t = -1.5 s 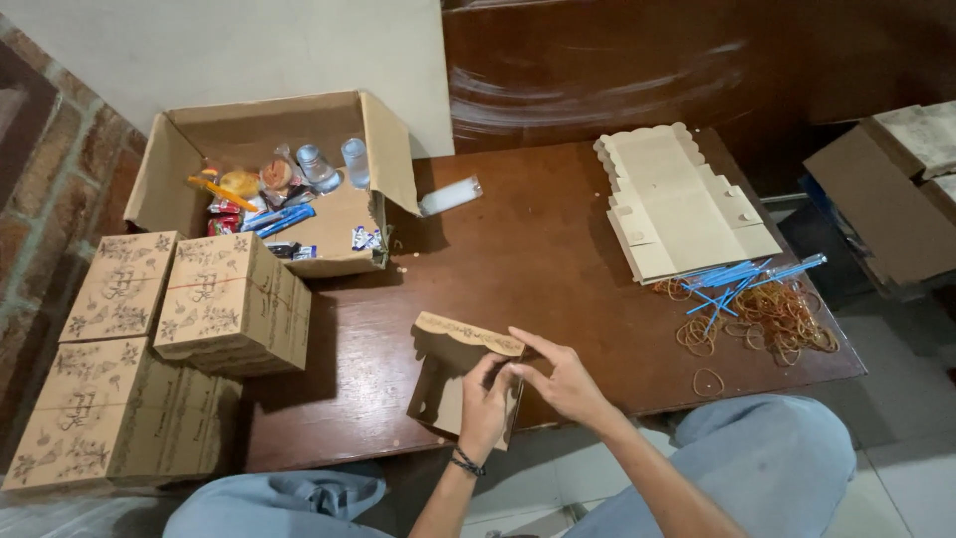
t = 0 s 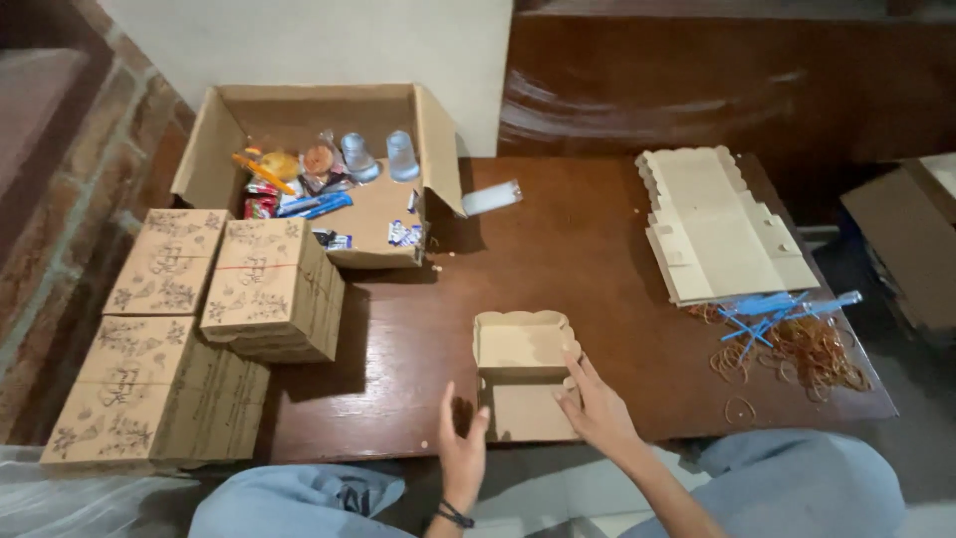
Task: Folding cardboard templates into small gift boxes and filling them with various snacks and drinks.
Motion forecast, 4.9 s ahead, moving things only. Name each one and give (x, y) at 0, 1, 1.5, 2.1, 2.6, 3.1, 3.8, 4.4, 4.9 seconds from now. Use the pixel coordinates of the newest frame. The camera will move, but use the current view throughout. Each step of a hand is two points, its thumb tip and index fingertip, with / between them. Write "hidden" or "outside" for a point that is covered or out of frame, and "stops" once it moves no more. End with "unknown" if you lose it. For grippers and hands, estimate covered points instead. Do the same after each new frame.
round bun in clear wrapper: (317, 158) (317, 158) (318, 155) (328, 136) (537, 376) (523, 399) hidden hidden (527, 399)
left hand: (481, 411)/(451, 385) (369, 209)/(354, 206) (342, 184)/(327, 166) (339, 161)/(327, 145) (525, 376)/(524, 363) (486, 393)/(496, 390) (513, 401)/(519, 379) (502, 402)/(507, 396) (504, 392)/(507, 386)

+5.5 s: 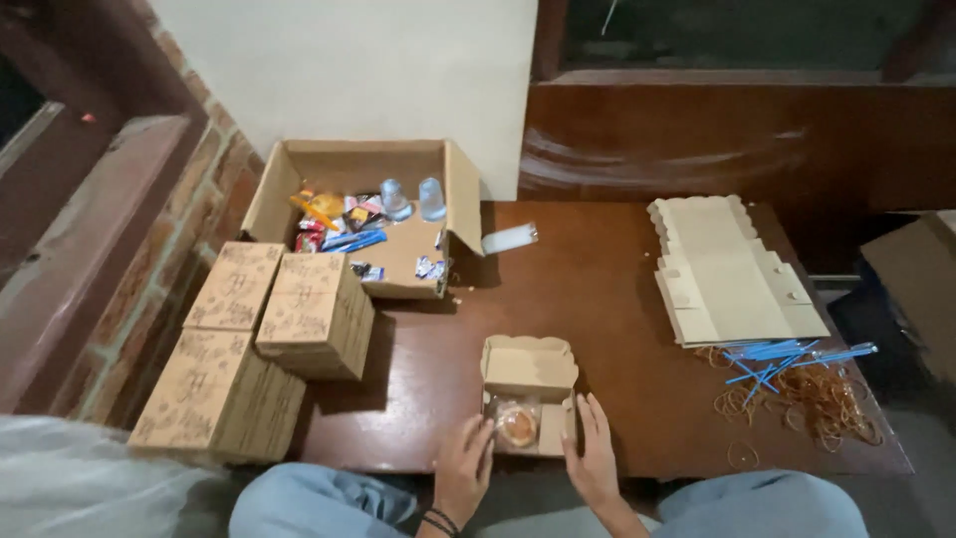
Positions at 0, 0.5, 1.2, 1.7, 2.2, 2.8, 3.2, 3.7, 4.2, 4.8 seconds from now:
round bun in clear wrapper: (517, 426) (526, 423) (526, 425) (533, 419) (538, 414) (532, 414) (529, 419) (533, 423) (537, 419) hidden
left hand: (488, 444)/(490, 422) (502, 421)/(513, 403) (505, 422)/(518, 422) (528, 420)/(527, 405) (538, 395)/(537, 391) (526, 408)/(527, 409) (512, 429)/(514, 420) (523, 420)/(527, 416) (525, 414)/(524, 414) (538, 401)/(538, 408)
right hand: (565, 431)/(581, 398) (542, 419)/(539, 416) (538, 416)/(535, 421) (555, 423)/(542, 410) (556, 396)/(555, 405) (549, 403)/(551, 410) (542, 416)/(544, 414) (539, 401)/(542, 411) (542, 400)/(547, 411) (544, 396)/(545, 396)

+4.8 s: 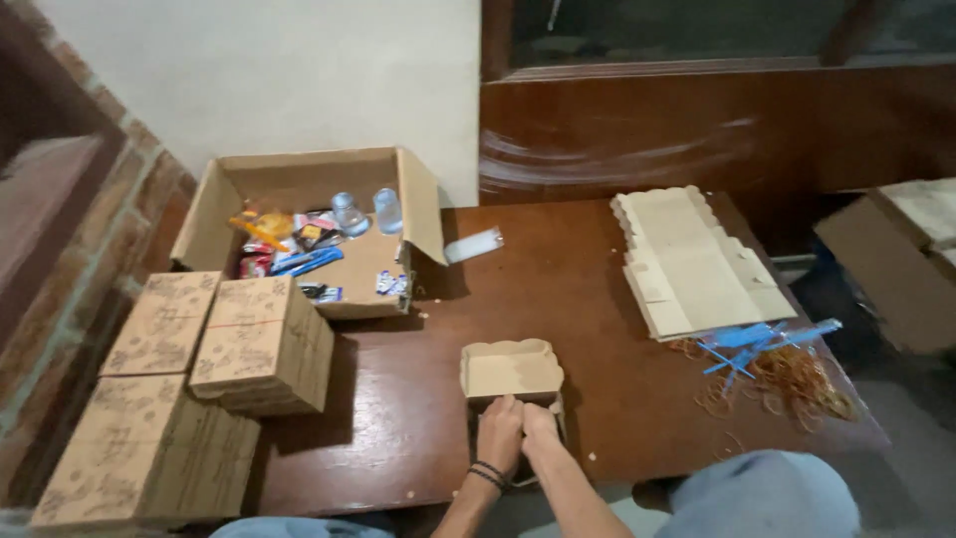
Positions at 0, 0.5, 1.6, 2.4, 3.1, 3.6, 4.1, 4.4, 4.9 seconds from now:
small scalloped cardboard gift box: (512, 399) (491, 394) (494, 393) (503, 393) (511, 408) stops
round bun in clear wrapper: hidden hidden (509, 422) (514, 434) (509, 446) stops
dark snack packet with white back: (315, 230) (315, 230) (315, 230) (315, 230) (315, 230) (312, 232) (345, 225) (432, 342) (527, 447)
left hand: (518, 416)/(520, 424) (500, 388)/(508, 391) (492, 410)/(506, 404) (504, 410)/(503, 414) (348, 246)/(340, 237) (348, 235)/(340, 228) (352, 236)/(342, 227) (429, 345)/(417, 335) (512, 426)/(518, 428)
right hand: (524, 411)/(525, 410) (508, 382)/(507, 383) (517, 422)/(518, 416) (529, 416)/(528, 428) unknown

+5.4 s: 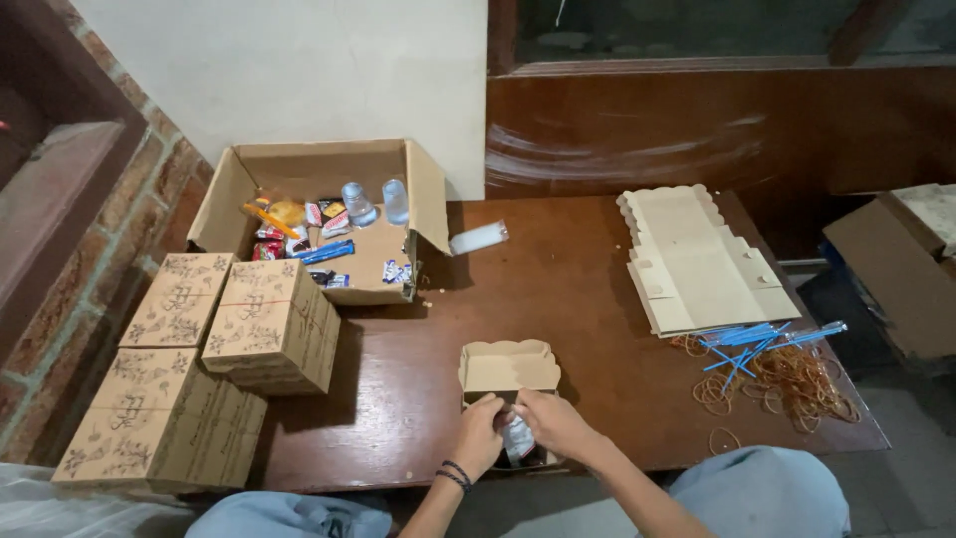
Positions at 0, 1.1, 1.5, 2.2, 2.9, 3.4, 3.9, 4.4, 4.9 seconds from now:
small scalloped cardboard gift box: (511, 399) (524, 392) (524, 396) (503, 371) (507, 377) (507, 376) (506, 376) (505, 375) (497, 388)
dark snack packet with white back: (517, 438) (503, 423) (503, 412) (485, 400) stops
dark snack packet with yellow cracker picture: (333, 215) (333, 215) (333, 215) (333, 215) (333, 215) (330, 215) (322, 223) (461, 307) (498, 411)
left hand: (504, 414)/(498, 426) (481, 434)/(482, 419) (481, 411)/(486, 391) (442, 357)/(447, 344) (360, 241)/(349, 230) (355, 234)/(347, 231) (351, 240)/(337, 237) (453, 359)/(455, 323) (490, 427)/(483, 433)
right hand: (517, 407)/(526, 416) (557, 400)/(549, 394) (558, 395)/(588, 380) (542, 366)/(552, 350) (545, 389)/(563, 371) unknown

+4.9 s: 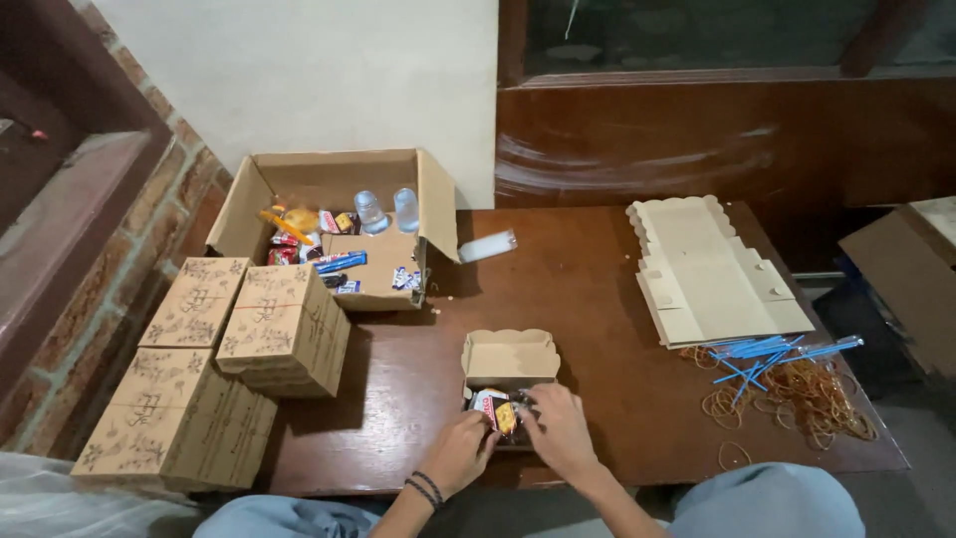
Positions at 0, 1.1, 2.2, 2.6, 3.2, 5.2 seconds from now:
small scalloped cardboard gift box: (511, 387) (511, 387) (511, 387) (511, 387) (511, 387) (496, 402)
round bun in clear wrapper: hidden hidden (504, 422) hidden hidden (485, 395)
dark snack packet with yellow cracker picture: (503, 417) (508, 435) (503, 445) (505, 447) (498, 452) (503, 440)
left hand: (496, 433)/(489, 439) (495, 415)/(487, 417) (485, 424)/(482, 430) (488, 435)/(499, 432) (481, 438)/(482, 436) outside/(570, 514)
right hand: (522, 409)/(527, 393) (511, 443)/(511, 417) (505, 461)/(527, 430) (506, 464)/(518, 427) (502, 469)/(513, 431) (523, 415)/(538, 386)

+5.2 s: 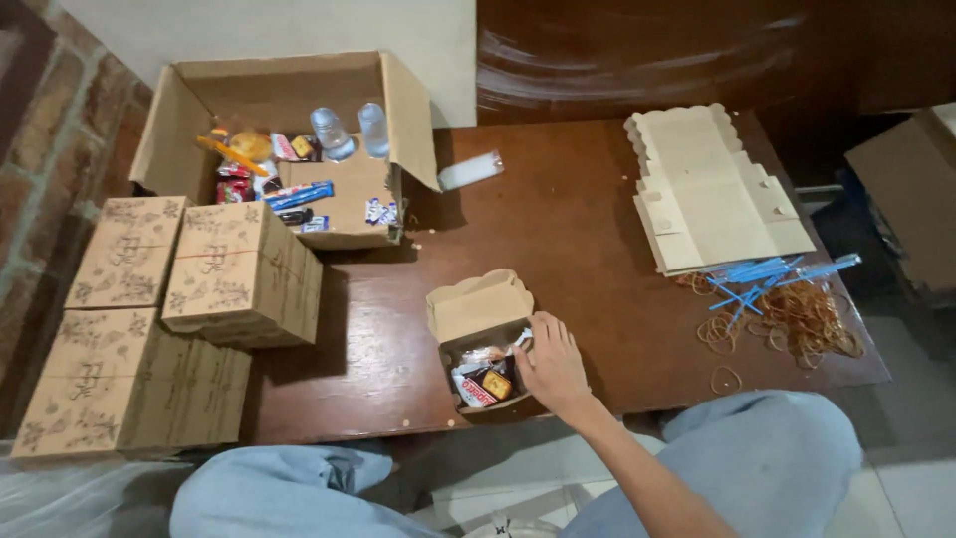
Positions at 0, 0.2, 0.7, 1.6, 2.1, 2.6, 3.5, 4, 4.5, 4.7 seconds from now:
small scalloped cardboard gift box: (485, 342) (480, 338) (479, 332) (476, 334) (475, 334) (476, 335) (494, 322) stops
dark snack packet with white back: (469, 371) (469, 371) (485, 355) (472, 359) (547, 470) (499, 482) (499, 482) (499, 482) hidden hidden
dark snack packet with yellow cracker picture: (488, 386) (488, 386) (495, 378) (482, 379) (480, 367) stops
left hand: outside/(576, 476) (515, 408)/(510, 373) (470, 369)/(475, 367) (465, 349)/(468, 349) (515, 454)/(519, 456) (443, 360)/(409, 344) (453, 305)/(444, 293) (419, 305)/(409, 290) (379, 182)/(367, 160) (375, 166)/(362, 133)
right hand: (513, 351)/(528, 320) (520, 357)/(535, 313) (487, 390)/(487, 354) (492, 376)/(502, 345) (498, 353)/(496, 347) (517, 334)/(534, 306) (559, 297)/(570, 272) (652, 292)/(671, 279) (607, 309)/(624, 289) (607, 311)/(622, 293)

